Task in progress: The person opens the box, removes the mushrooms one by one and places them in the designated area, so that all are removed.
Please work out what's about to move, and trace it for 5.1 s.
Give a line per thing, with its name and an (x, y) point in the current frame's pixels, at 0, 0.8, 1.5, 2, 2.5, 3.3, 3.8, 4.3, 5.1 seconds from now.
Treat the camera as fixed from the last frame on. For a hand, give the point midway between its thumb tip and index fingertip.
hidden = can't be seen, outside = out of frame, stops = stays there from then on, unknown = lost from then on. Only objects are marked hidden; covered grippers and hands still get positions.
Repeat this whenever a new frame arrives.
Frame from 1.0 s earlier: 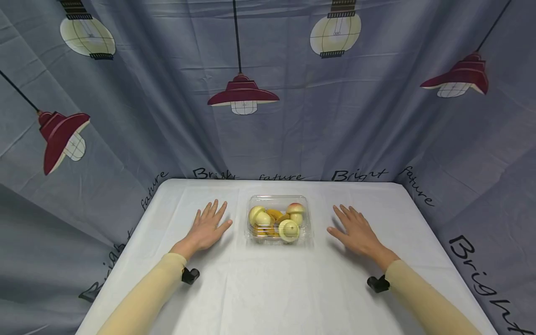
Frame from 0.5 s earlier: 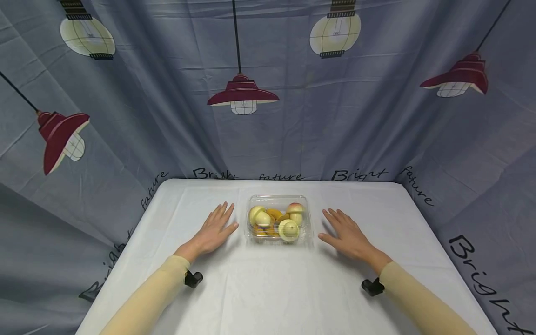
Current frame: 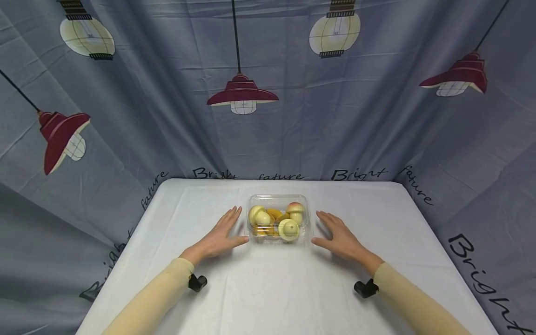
right hand: (320, 226) (314, 227) (314, 228) (314, 229) (313, 231) stops

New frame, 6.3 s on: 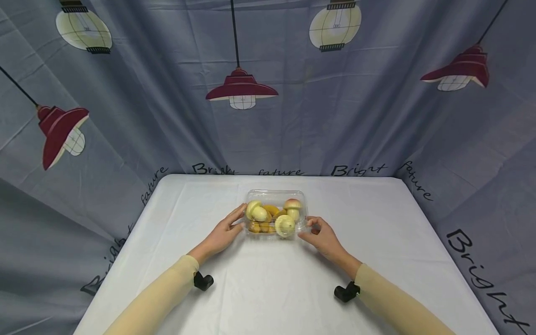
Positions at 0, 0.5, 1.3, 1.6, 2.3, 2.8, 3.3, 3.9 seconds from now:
right hand: (309, 231) (309, 231) (311, 229) (313, 228) (316, 210) (315, 208) (315, 206) (315, 203)

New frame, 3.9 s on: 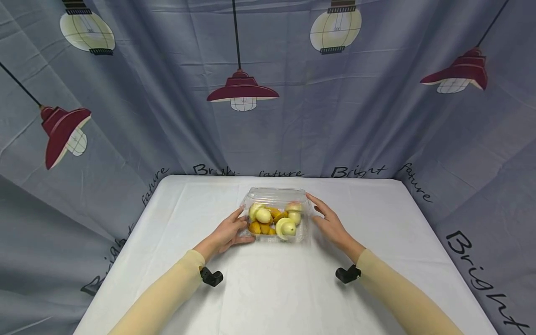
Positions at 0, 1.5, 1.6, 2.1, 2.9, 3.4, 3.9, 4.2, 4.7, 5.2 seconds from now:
left hand: (250, 215) (251, 225) (251, 226) (251, 224) stops
right hand: (315, 204) (320, 191) (320, 191) (321, 188) (320, 190) (321, 192) (324, 189) (315, 190) (299, 191) (285, 199)

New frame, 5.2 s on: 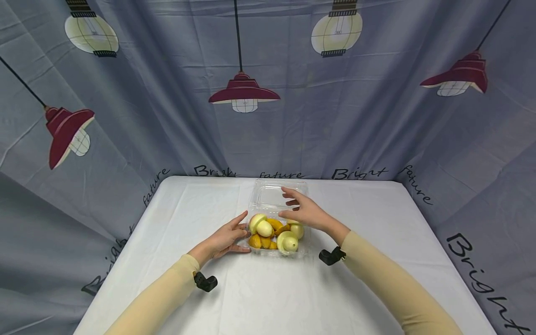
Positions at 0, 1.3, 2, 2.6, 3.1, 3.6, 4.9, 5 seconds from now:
cream mushroom with reddish cap: (261, 225) (261, 225) (261, 225) (261, 224) (264, 219) (275, 210) (330, 195) (333, 196)
right hand: (285, 200) (264, 219) (262, 222) (262, 223) (267, 218) (279, 209) (335, 192) (338, 193)

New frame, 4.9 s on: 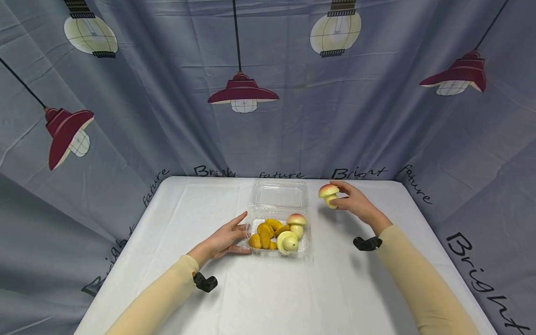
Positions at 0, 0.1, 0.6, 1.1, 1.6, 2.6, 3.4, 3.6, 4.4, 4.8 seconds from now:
cream mushroom with reddish cap: (329, 195) (332, 196) (340, 200) stops
right hand: (334, 191) (337, 192) (346, 196) (347, 199) (347, 199) (346, 199) (349, 200) (351, 200) (361, 188) (350, 183)

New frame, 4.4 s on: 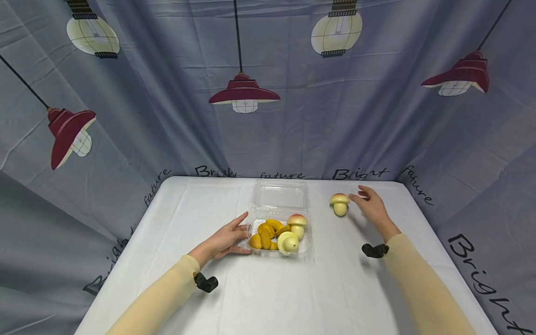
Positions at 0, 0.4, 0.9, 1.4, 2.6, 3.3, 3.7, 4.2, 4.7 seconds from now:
right hand: (362, 189) (350, 183) (325, 188) (308, 198) (288, 233) (287, 241) (287, 242) (288, 238) (290, 237)

